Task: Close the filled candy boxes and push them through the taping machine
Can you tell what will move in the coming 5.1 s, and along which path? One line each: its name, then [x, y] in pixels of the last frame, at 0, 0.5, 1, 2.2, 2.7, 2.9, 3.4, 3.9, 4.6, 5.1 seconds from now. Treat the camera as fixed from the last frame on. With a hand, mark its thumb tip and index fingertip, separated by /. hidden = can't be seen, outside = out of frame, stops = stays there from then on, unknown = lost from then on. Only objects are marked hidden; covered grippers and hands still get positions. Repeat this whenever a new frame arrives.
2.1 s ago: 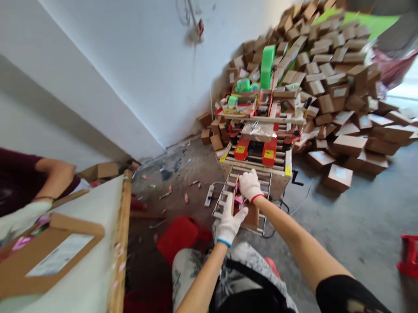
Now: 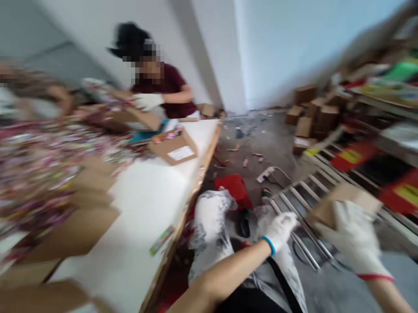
cardboard candy box: hidden outside outside [114, 261] [207, 237] [243, 228] [330, 206] [309, 213] [315, 211] [330, 188]
left hand: [295, 219]/[297, 218] [124, 239]/[118, 238] outside [115, 297]/[113, 298] unknown

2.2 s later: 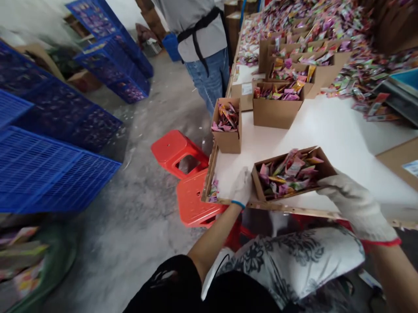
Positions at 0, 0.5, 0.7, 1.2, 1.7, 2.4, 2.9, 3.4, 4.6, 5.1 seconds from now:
cardboard candy box: [292, 176] outside outside hidden outside outside hidden hidden hidden hidden
cardboard candy box: [402, 163] [402, 163] [402, 163] [402, 163] [402, 163] [402, 163] [402, 163] outside [342, 206] hidden

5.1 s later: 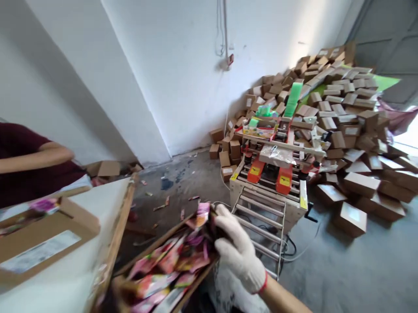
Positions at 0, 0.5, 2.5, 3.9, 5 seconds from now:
cardboard candy box: [168, 265] [260, 233] [267, 229] hidden hidden
cardboard candy box: [46, 242] [46, 242] [46, 242] outside outside
right hand: [219, 248]/[216, 221] [279, 228]/[273, 206] [257, 229]/[254, 214] unknown

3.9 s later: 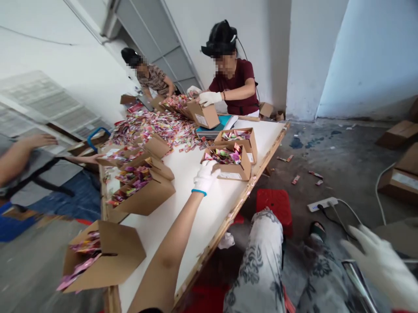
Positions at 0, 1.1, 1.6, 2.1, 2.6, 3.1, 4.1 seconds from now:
cardboard candy box: [228, 163] [143, 228] outside outside outside outside outside
left hand: [217, 169]/[216, 161] [170, 208]/[182, 200] unknown

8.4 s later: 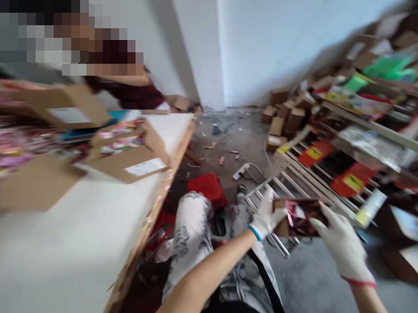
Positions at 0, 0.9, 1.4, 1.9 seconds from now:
cardboard candy box: [298, 217] [298, 212] [291, 211] [293, 215]
left hand: [293, 214]/[275, 190] [288, 216]/[279, 199] [283, 211]/[273, 195] [284, 212]/[273, 196]
right hand: [313, 220]/[316, 208] [285, 207]/[286, 201] [282, 206]/[282, 203] [280, 205]/[292, 192]

